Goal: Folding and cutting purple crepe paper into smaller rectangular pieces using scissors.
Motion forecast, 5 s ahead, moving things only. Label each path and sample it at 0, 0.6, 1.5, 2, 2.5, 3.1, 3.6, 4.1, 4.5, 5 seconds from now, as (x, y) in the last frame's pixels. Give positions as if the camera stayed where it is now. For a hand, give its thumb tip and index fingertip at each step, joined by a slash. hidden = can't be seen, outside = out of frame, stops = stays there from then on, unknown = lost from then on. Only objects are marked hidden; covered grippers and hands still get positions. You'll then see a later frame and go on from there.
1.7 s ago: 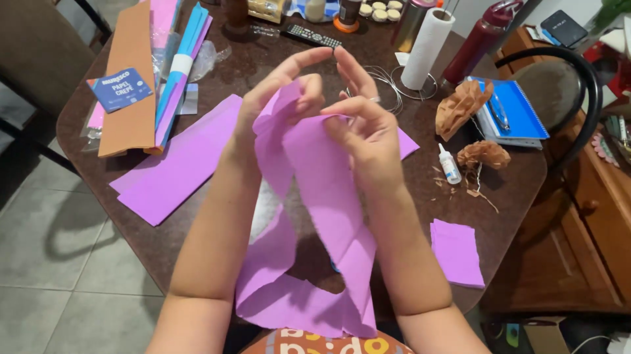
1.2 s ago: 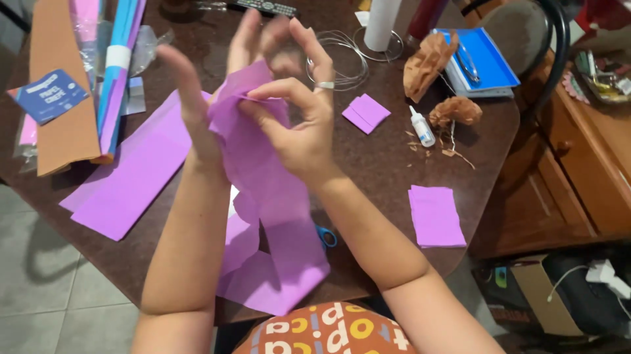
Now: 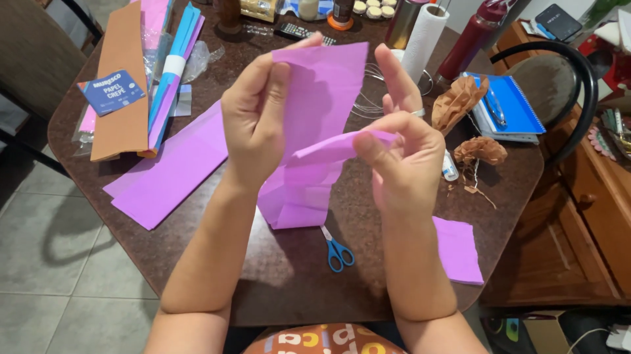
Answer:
purple crepe paper strip: (311, 138) (340, 149) (340, 156) (354, 112) (280, 167) (277, 202) (285, 196) (301, 192) (306, 193) (297, 194)
blue-handled scissors: (335, 249) (335, 249) (335, 249) (335, 249) (335, 249) (335, 249) (335, 249) (335, 249) (335, 249) (371, 253)
left hand: (289, 71)/(314, 47) (334, 102)/(359, 90) (369, 139)/(348, 98) (324, 177)/(311, 177) (211, 276)/(201, 242) (230, 298)/(237, 286) (250, 320)/(268, 284) (269, 310)/(286, 269) (297, 274)/(299, 268) (286, 249)/(284, 243)
right hand: (358, 132)/(366, 142) (374, 101)/(384, 107) (401, 87)/(408, 88) unknown

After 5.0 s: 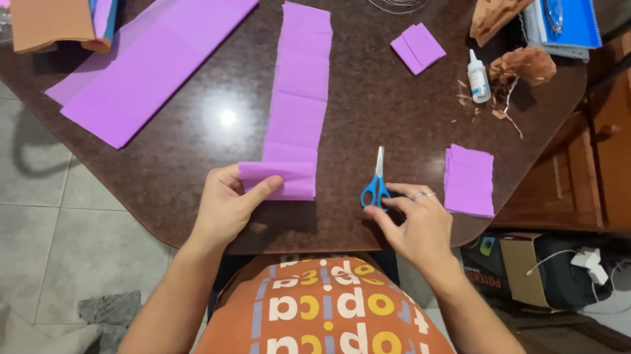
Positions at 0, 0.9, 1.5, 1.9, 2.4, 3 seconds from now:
purple crepe paper strip: (297, 110) (293, 122) (294, 137) (295, 144) (295, 151) (298, 153)
blue-handled scissors: (378, 183) (379, 214) (356, 230) (349, 235) (349, 245) (337, 242)
left hand: (282, 180)/(279, 173) (283, 191)/(285, 182) (294, 222)/(302, 207) (301, 234)/(310, 217) (310, 248)/(321, 237) (319, 256)/(330, 231)
right hand: (370, 205)/(385, 203) (426, 234)/(389, 257) (388, 235)/(375, 263) (380, 244)/(373, 265) (375, 252)/(372, 268) (367, 257)/(362, 271)

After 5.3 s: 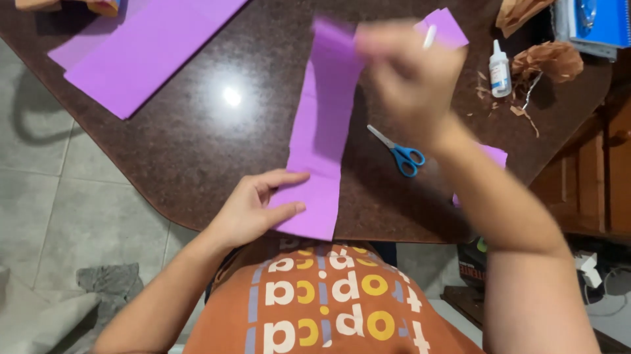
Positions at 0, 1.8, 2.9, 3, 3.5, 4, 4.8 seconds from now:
purple crepe paper strip: (320, 138) (315, 123) (300, 154) (296, 156) (310, 181) (323, 162) (331, 133)
left hand: (302, 206)/(307, 173) (293, 206)/(294, 163) (297, 199)/(292, 160) (294, 199)/(289, 156) (297, 234)/(290, 173) (293, 228)/(282, 151) (320, 133)/(328, 98)
right hand: (354, 81)/(346, 85) (362, 43)/(352, 43) (325, 222)/(331, 191) (349, 194)/(332, 199) (321, 125)/(320, 124) (348, 100)/(356, 92) (414, 172)/(424, 161)

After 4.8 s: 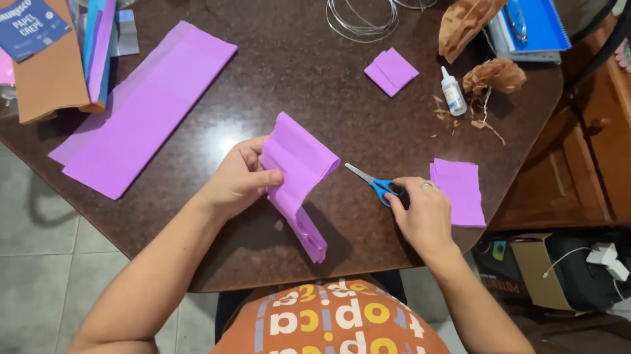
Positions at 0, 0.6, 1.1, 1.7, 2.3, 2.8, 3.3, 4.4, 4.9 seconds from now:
purple crepe paper strip: (298, 177) (301, 196) (310, 210) (310, 221) (311, 232) (310, 232) (307, 235) (281, 161) (285, 143)
blue-handled scissors: (377, 185) (378, 240) (377, 225) (369, 227) (367, 225) (360, 223) (350, 216) (336, 151) (336, 151)
left hand: (286, 179)/(290, 147) (292, 203)/(298, 157) (303, 221)/(315, 178) (303, 235)/(324, 183) (306, 246)/(329, 201) (317, 244)/(327, 222) (319, 244)/(335, 213) (284, 154)/(267, 128) (287, 158)/(218, 101)
right hand: (389, 196)/(395, 184) (419, 267)/(370, 276) (422, 241)/(373, 262) (402, 238)/(381, 261) (402, 231)/(377, 254) (390, 225)/(380, 252) (383, 220)/(375, 251) (318, 141)/(288, 131) (292, 106)/(294, 108)

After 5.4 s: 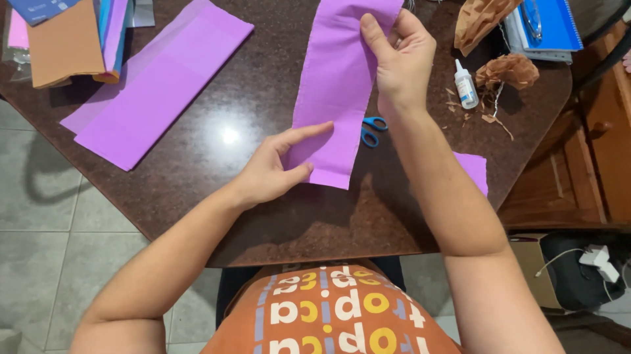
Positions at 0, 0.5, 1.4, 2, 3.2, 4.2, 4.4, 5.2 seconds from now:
purple crepe paper strip: (337, 88) (322, 131) (307, 152) (323, 148) (309, 116) (279, 113) (278, 130) (298, 160)
blue-handled scissors: (365, 126) (365, 126) (365, 126) (365, 126) (365, 126) (362, 124) (381, 114) (386, 181)
left hand: (306, 168)/(329, 127) (294, 161)/(317, 153) (278, 157)/(310, 150) (304, 97)/(319, 111) (291, 112)/(305, 86) (280, 118)/(276, 82) (280, 137)/(280, 97) (302, 168)/(310, 131)
right hand: (364, 18)/(367, 10) (352, 74)/(370, 52) (316, 182)/(307, 176) (340, 98)/(336, 95) (320, 132)/(314, 128) (378, 138)/(383, 131) (388, 134)/(392, 148) (425, 204)/(372, 235)

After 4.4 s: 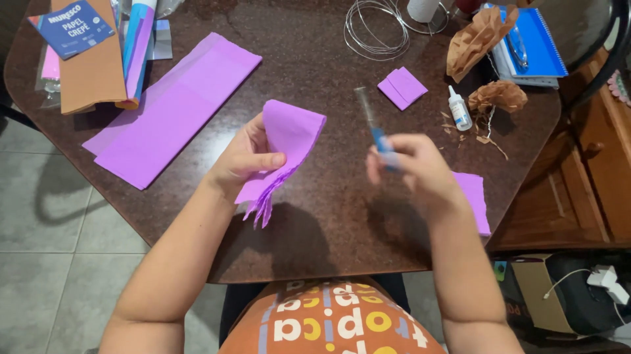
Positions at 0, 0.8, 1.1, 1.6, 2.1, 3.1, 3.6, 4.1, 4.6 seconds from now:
purple crepe paper strip: (284, 152) (303, 180) (312, 201) (319, 205) (320, 215) (329, 233) (328, 240) (330, 236) (322, 163)
blue-handled scissors: (379, 138) (383, 198) (389, 211) (391, 227) (391, 223) (376, 234) (368, 230) (383, 223) (358, 117)
left hand: (286, 159)/(287, 123) (307, 187)/(314, 153) (314, 208)/(326, 187) (316, 207)/(332, 189) (321, 220)/(339, 206) (337, 230)/(360, 226) (337, 238)/(360, 237) (337, 233)/(361, 233) (325, 165)/(326, 142)
right hand: (386, 156)/(390, 168) (420, 219)/(372, 250) (432, 229)/(380, 257) (419, 244)/(400, 263) (434, 236)/(394, 264) (403, 250)/(385, 270) (394, 247)/(380, 269) (407, 234)/(386, 250) (367, 130)/(371, 123)

